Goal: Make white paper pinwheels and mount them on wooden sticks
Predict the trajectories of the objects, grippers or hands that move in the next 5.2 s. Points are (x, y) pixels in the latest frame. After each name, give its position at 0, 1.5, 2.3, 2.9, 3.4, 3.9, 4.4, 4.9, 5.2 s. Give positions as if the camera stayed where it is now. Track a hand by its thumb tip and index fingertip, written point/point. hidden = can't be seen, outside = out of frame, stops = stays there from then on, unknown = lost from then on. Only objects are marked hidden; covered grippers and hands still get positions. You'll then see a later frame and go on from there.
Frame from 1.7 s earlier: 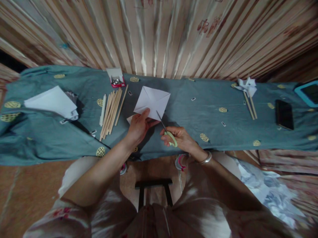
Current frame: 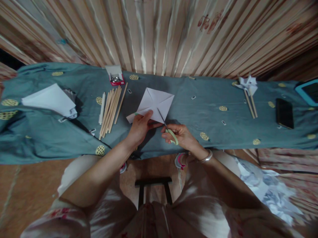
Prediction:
white square paper with diagonal cuts: (156, 104) (168, 119) (168, 120) (168, 120) (168, 120) (168, 120) (166, 118) stops
scissors with light green handles: (166, 128) (193, 124) (189, 121) (194, 120) stops
white and green glue bottle: hidden (143, 112) (144, 111) (161, 115) (187, 118) (186, 116) (189, 109) (178, 110) (176, 108)
small white glue cap: (130, 118) (130, 118) (131, 117) (145, 126) (153, 133) (145, 126) (139, 121) stops
left hand: (156, 108)/(156, 116) (164, 120)/(166, 123) (141, 113)/(139, 107) (155, 126)/(153, 127) (162, 133)/(162, 133) (148, 121)/(150, 112) (167, 144)/(170, 129) stops
right hand: (160, 137)/(163, 135) (190, 130)/(196, 122) (190, 120)/(192, 117) (169, 133)/(169, 125) (183, 122)/(179, 124) (184, 116)/(179, 120) (176, 115)/(180, 116) (169, 117)/(173, 117) (168, 117)/(171, 115)

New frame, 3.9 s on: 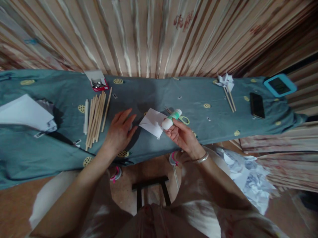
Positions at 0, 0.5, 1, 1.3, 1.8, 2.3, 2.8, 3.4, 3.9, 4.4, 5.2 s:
white and green glue bottle: (173, 118) (175, 111) (166, 112) (164, 111) (163, 111) (162, 111) (158, 113) (161, 114) (163, 114) (163, 111) (158, 112)
small white glue cap: (134, 132) (128, 126) stops
left hand: (137, 126)/(138, 117) (159, 146)/(160, 131) (159, 146)/(159, 129) (159, 146)/(159, 130) (159, 146)/(160, 130) stops
right hand: (171, 118)/(167, 122) (164, 117)/(168, 118) (158, 120)/(162, 119) (157, 120)/(160, 118) (156, 121)/(159, 117) (154, 121)/(158, 118) (151, 123)/(155, 120) (154, 125)/(157, 122) (156, 124)/(161, 122) (156, 121)/(159, 118) (152, 123)/(156, 120)

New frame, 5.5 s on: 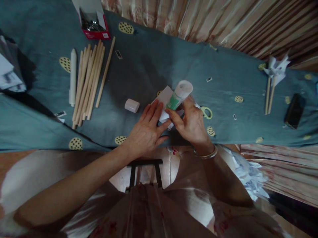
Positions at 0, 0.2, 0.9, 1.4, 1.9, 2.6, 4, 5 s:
white square paper with diagonal cuts: (164, 104) (165, 106) (167, 107) (167, 106) (170, 107) (178, 116) (178, 116) (172, 109)
white and green glue bottle: (179, 96) (180, 97) (184, 94) (182, 90) (201, 88) (200, 89) (169, 99) (132, 84)
small white glue cap: (132, 105) (132, 105) (132, 105) (132, 105) (132, 105) (131, 106) (147, 104) (113, 91)
left hand: (166, 138)/(173, 120) (166, 138)/(173, 119) (166, 137)/(174, 119) (166, 137)/(174, 119) (165, 136)/(172, 120) (130, 110)/(137, 102) (150, 110)/(148, 97) (148, 112)/(151, 100)
right hand: (166, 110)/(173, 107) (167, 111)/(174, 110) (171, 109)/(176, 106) (169, 105)/(174, 101) (185, 95)/(185, 99) (198, 89)/(188, 92) (171, 100)/(165, 100) (181, 111)/(173, 108)

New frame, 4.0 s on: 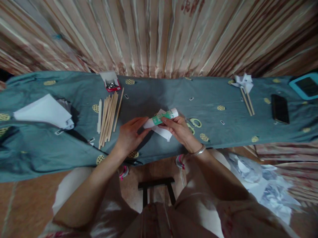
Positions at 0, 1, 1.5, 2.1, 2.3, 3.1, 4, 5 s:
white square paper with diagonal cuts: (163, 129) (165, 124) (167, 123) (165, 126) stops
white and green glue bottle: (163, 118) (137, 113) stops
small white glue cap: (148, 124) (125, 119) stops
left hand: (151, 128)/(149, 119) (150, 129)/(151, 121) (161, 135)/(163, 134) (162, 140)/(164, 139) (159, 138)/(161, 137) (161, 144)/(167, 141) (162, 141)/(166, 139) (162, 144)/(166, 143)
right hand: (162, 119)/(160, 119) (174, 125)/(168, 124) (174, 129)/(167, 126) (169, 138)/(168, 137) (171, 136)/(168, 132) (168, 138)/(167, 140) stops

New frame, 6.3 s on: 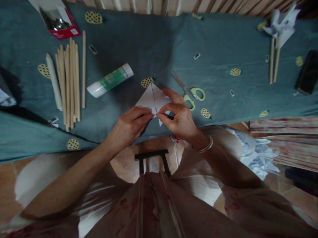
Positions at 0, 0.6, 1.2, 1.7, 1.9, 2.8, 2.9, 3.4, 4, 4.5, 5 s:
left hand: (149, 121)/(156, 118) (151, 121)/(156, 116) (150, 119)/(157, 117) (149, 119)/(156, 116) (150, 119)/(156, 115) (151, 120)/(157, 116) (151, 120)/(157, 116) (151, 119)/(156, 117) (149, 120)/(150, 113) (151, 123)/(154, 121) (150, 126)/(151, 124)
right hand: (158, 114)/(158, 116) (158, 115)/(159, 117) (158, 114)/(159, 116) (158, 114)/(158, 115) (158, 114)/(155, 113) (159, 114)/(150, 112) (157, 116)/(148, 111) (165, 113)/(153, 103) (168, 114)/(159, 107) (167, 116)/(158, 110) (161, 121)/(157, 120)

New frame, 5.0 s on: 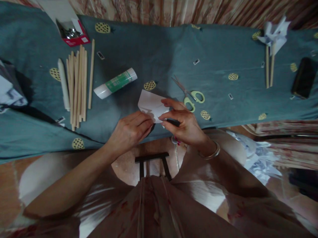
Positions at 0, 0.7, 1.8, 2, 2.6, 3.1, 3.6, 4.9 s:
white square paper with diagonal cuts: (154, 107) (153, 106) (153, 106) (152, 106) (151, 105) (151, 105) (153, 109) (154, 115)
left hand: (152, 126)/(153, 124) (152, 128)/(157, 124) (151, 127)/(157, 123) (152, 127)/(157, 122) (152, 127)/(155, 125) (151, 127)/(155, 124) (140, 120)/(147, 118) (146, 132)/(149, 129)
right hand: (163, 121)/(159, 121) (158, 118)/(157, 121) (156, 117)/(156, 118) (157, 117)/(153, 116) (156, 119)/(149, 118) (158, 118)/(149, 116) (167, 117)/(158, 110) (162, 129)/(158, 129)

